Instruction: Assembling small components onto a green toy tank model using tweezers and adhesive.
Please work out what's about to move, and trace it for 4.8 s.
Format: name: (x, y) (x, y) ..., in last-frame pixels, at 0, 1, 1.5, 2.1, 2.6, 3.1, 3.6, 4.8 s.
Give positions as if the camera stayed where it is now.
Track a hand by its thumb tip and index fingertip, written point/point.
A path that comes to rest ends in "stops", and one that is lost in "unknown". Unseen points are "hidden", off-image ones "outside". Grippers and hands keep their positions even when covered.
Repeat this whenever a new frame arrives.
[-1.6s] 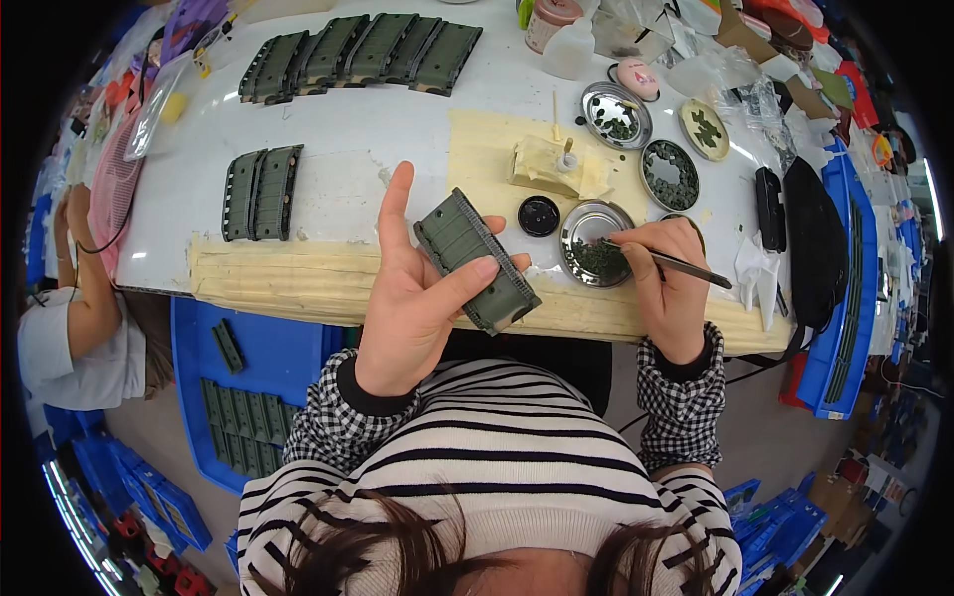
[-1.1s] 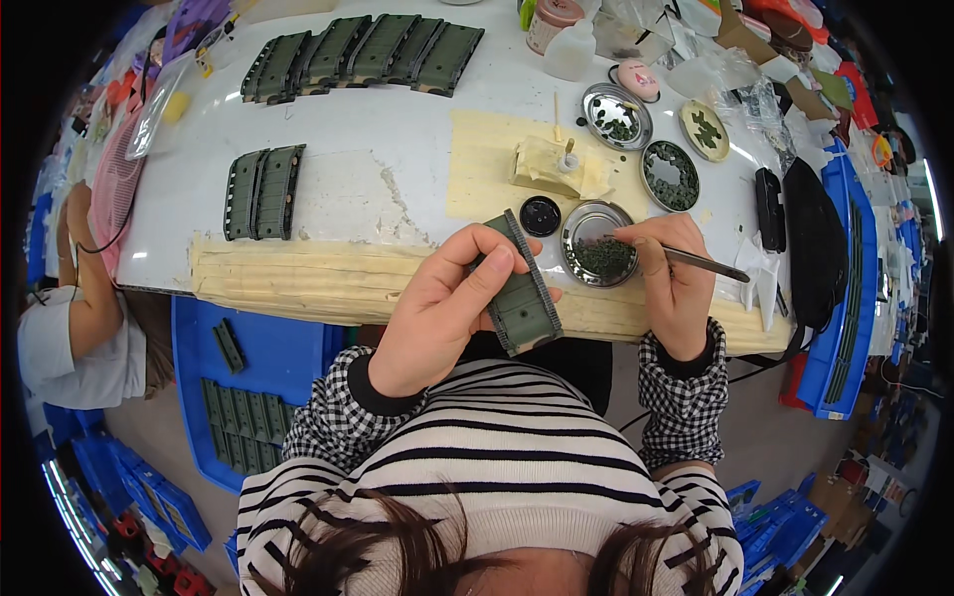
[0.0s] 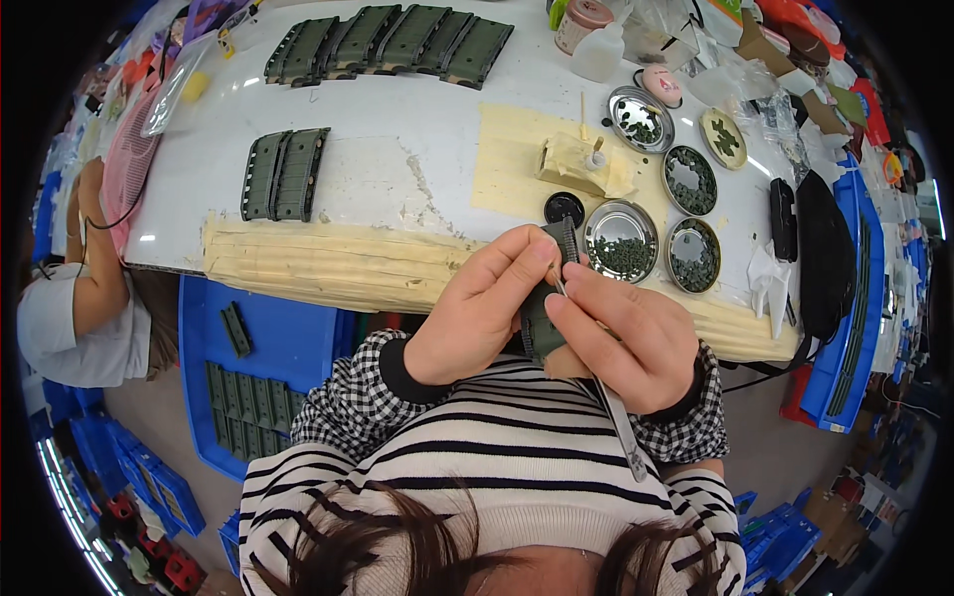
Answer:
green toy tank hull: (549, 295) (550, 303) (499, 251) (484, 224) (496, 223) (498, 225) (507, 228) (481, 201)
metal tweezers: (604, 387) (637, 366) (652, 241) (655, 237) (645, 297) (643, 306) (635, 354) (710, 563)
left hand: (539, 244)/(558, 272) (542, 256)/(560, 283) (484, 255)/(474, 168) (465, 228)/(441, 160) (480, 225)/(456, 159) (485, 228)/(460, 162) (485, 230)/(462, 151) (419, 172)/(480, 184)
right hand: (556, 349)/(563, 301) (575, 349)/(570, 297) (608, 219)/(595, 216) (615, 217)/(594, 217) (581, 279)/(566, 268) (570, 289)/(560, 269) (559, 327)/(559, 292) outside

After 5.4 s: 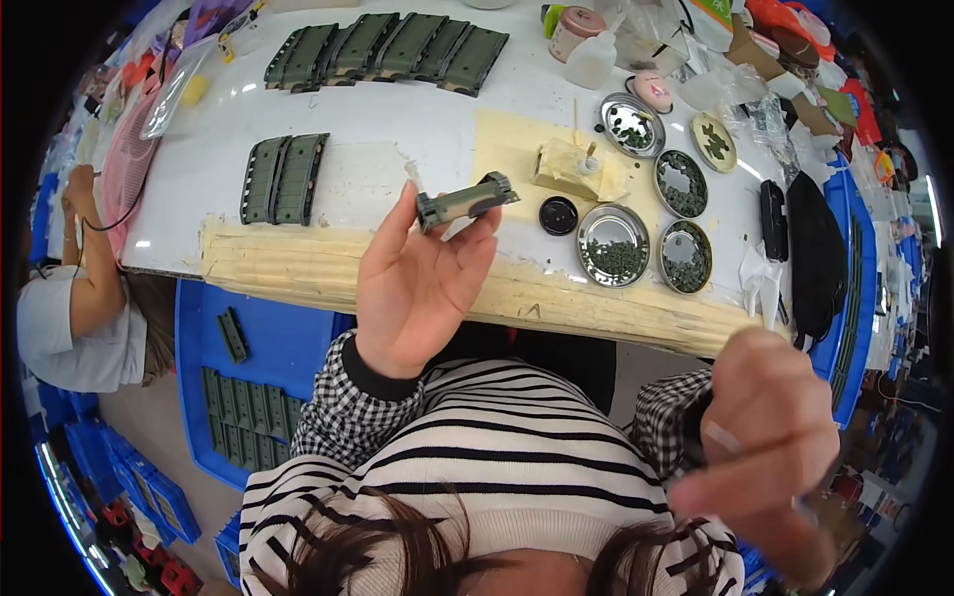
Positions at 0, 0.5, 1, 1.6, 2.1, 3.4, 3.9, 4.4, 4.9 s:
green toy tank hull: (467, 203) (458, 239) (502, 255) (518, 267) (524, 277) (528, 277) (527, 279) (499, 265) (492, 259)
metal tweezers: (708, 246) (689, 185) (688, 184) (681, 321) (668, 290) (690, 256) (642, 363) (511, 347) (530, 352)
left hand: (403, 192)/(461, 187) (425, 256)/(439, 203) (509, 283)/(500, 224) (515, 303)/(511, 253) (522, 312)/(518, 264) (522, 310)/(522, 247) (521, 288)/(549, 272) (464, 252)/(508, 245) (468, 257)/(498, 253)
right hand: (719, 488)/(682, 491) (677, 188)/(682, 182) (689, 185)/(683, 173) (609, 255)/(611, 234) (581, 249)/(588, 224) (685, 246)/(691, 238) (601, 282)/(593, 243) (523, 286)/(498, 242) (524, 278)/(507, 246)

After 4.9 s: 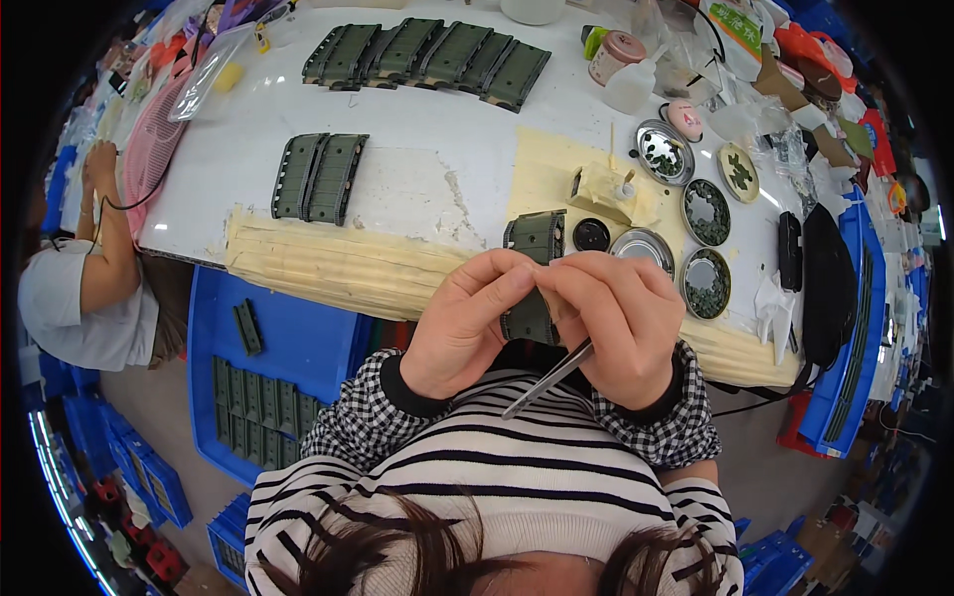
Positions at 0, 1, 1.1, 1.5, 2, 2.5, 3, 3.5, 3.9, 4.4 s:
green toy tank hull: (532, 276) (545, 295) (547, 295) (553, 292) (540, 284) (552, 302) (557, 310) (550, 267) (545, 283) (545, 296)
metal tweezers: (563, 368) (598, 333) (601, 333) (599, 354) (672, 230) (731, 309) (720, 286) (704, 242) (724, 314) (696, 320)
thin glue applicator needle: (628, 177) (628, 177) (628, 177) (628, 177) (628, 177) (671, 213) (651, 223) (656, 180) (662, 226) (627, 242)
left hand: (510, 272)/(539, 270) (552, 312)/(554, 228) (548, 313)/(558, 227) (537, 317)/(561, 236) (539, 264)/(546, 227) (537, 255)/(582, 235) (540, 267)/(580, 248) (524, 239)/(552, 201) (560, 308)/(577, 235) (561, 319)/(583, 243)
right hand: (562, 296)/(553, 265) (581, 261)/(590, 241) (585, 262)/(591, 241) (587, 281)/(582, 251) (656, 194)/(665, 172) (676, 218)/(674, 207) (664, 227)/(644, 219) (663, 191)/(668, 179) (663, 222)/(659, 208) (627, 242)/(625, 230)

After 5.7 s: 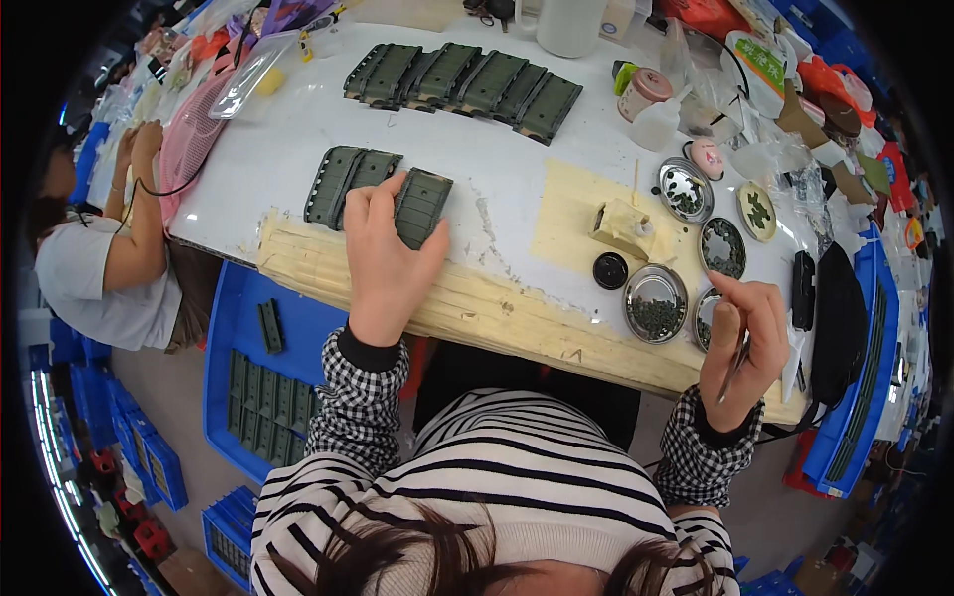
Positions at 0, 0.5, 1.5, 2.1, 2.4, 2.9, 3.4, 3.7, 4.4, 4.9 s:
green toy tank hull: (419, 207) (411, 203) (396, 196) stops
green toy tank hull: (490, 83) (504, 139) (532, 283) (595, 340) (587, 334) (584, 330) (582, 330) (516, 280) (512, 285) (521, 288)
metal tweezers: (735, 358) (755, 387) (722, 328) (695, 330) (677, 366) (673, 373) (682, 354) (682, 300) (692, 312) (676, 344)
left hand: (438, 224)/(408, 179) (504, 80)/(470, 75) (526, 268)/(529, 229) (586, 302)/(597, 342) (577, 298)/(587, 334) (571, 295)/(590, 328) (571, 300)/(603, 295) (528, 294)/(528, 230) (512, 280)/(516, 241) (522, 281)/(528, 246)
right hand: (709, 296)/(720, 275) (793, 409)/(729, 301) (688, 307)/(694, 299) (665, 321)/(636, 318) (620, 355)/(621, 325) (609, 363)/(614, 327) (640, 334)/(628, 318) (646, 278)/(638, 273) (650, 287)/(641, 279) (618, 324)/(608, 311)

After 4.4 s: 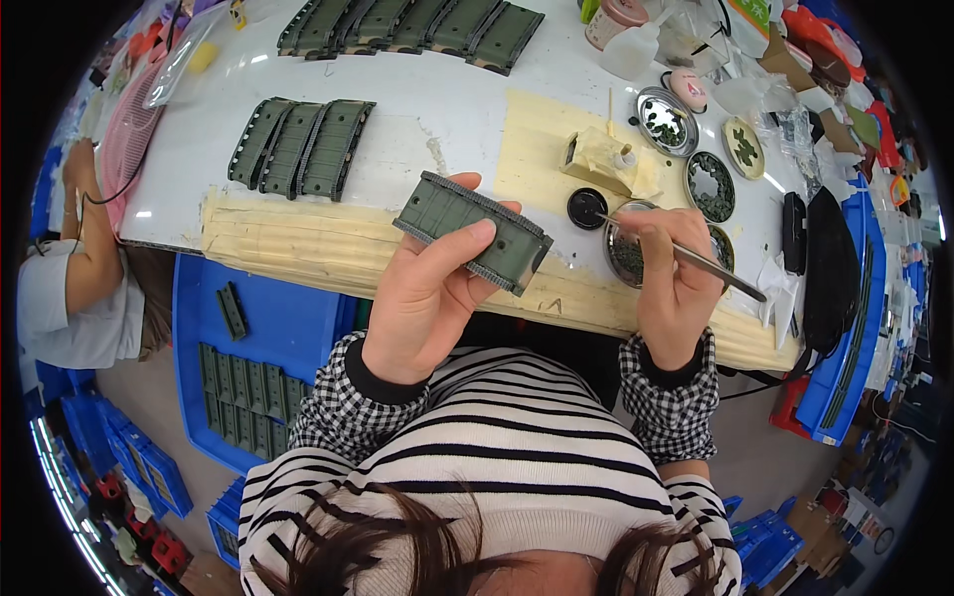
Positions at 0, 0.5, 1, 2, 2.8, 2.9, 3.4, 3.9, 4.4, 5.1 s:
green toy tank hull: (474, 232) (485, 235) (485, 236) (486, 237) (499, 247) (502, 249) (506, 250) (507, 248) (479, 189) (500, 192)
metal tweezers: (686, 255) (674, 293) (671, 296) (664, 311) (660, 354) (661, 358) (665, 357) (660, 351) (727, 304) (717, 292)
left hand: (475, 227)/(476, 183) (486, 227)/(491, 187) (487, 229)/(492, 188) (491, 228)/(489, 188) (495, 239)/(497, 188) (497, 244)/(500, 188) (499, 248)/(502, 192) (499, 242)/(503, 190) (412, 165)/(491, 148) (436, 163)/(501, 151)
right hand: (636, 226)/(625, 218) (604, 271)/(591, 256) (593, 274)/(586, 255) (589, 278)/(581, 258) (587, 322)/(595, 285) (593, 319)/(599, 287) (607, 313)/(606, 288) (603, 305)/(603, 283) (730, 289)/(683, 256) (692, 263)/(671, 249)

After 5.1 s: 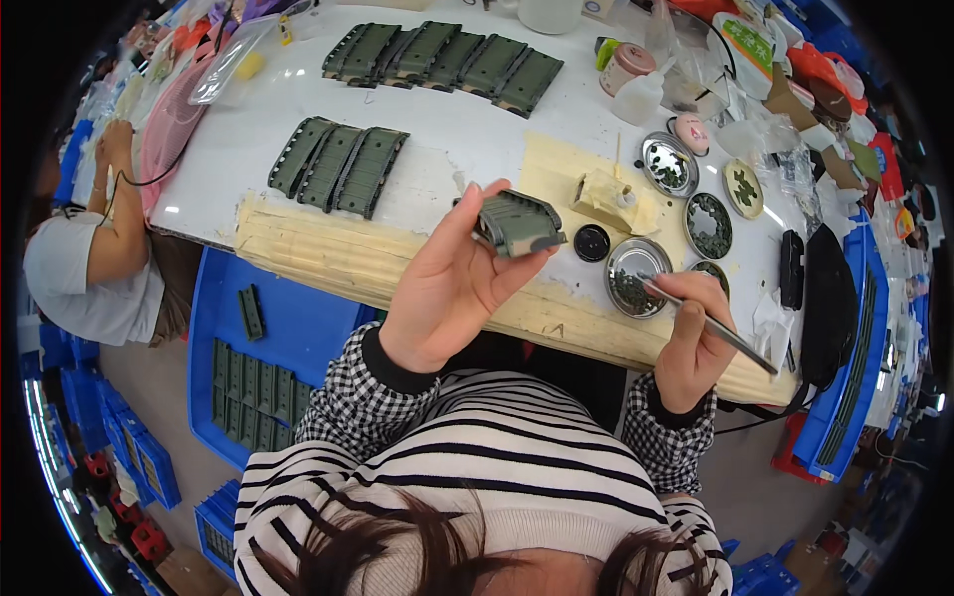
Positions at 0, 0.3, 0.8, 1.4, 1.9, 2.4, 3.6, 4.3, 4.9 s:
green toy tank hull: (514, 223) (503, 241) (559, 291) (576, 299) (574, 296) (574, 293) (513, 232) (540, 242) (541, 242)
metal tweezers: (707, 320) (697, 292) (697, 331) (670, 344) (677, 326) (674, 323) (679, 302) (647, 347) (635, 359)
left hand: (462, 193)/(518, 187) (510, 246)/(508, 193) (560, 270)/(574, 287) (569, 278)/(579, 299) (566, 272)/(580, 292) (563, 272)/(578, 292) (504, 235)/(504, 176) (518, 238)/(522, 185) (518, 243)/(523, 185)
right hand: (683, 293)/(665, 281) (662, 272)/(661, 271) (639, 306)/(648, 286) (610, 332)/(612, 296) (641, 308)/(618, 284) (640, 303)/(613, 285) (635, 268)/(621, 261) (593, 311)/(585, 291) (576, 322)/(577, 300)

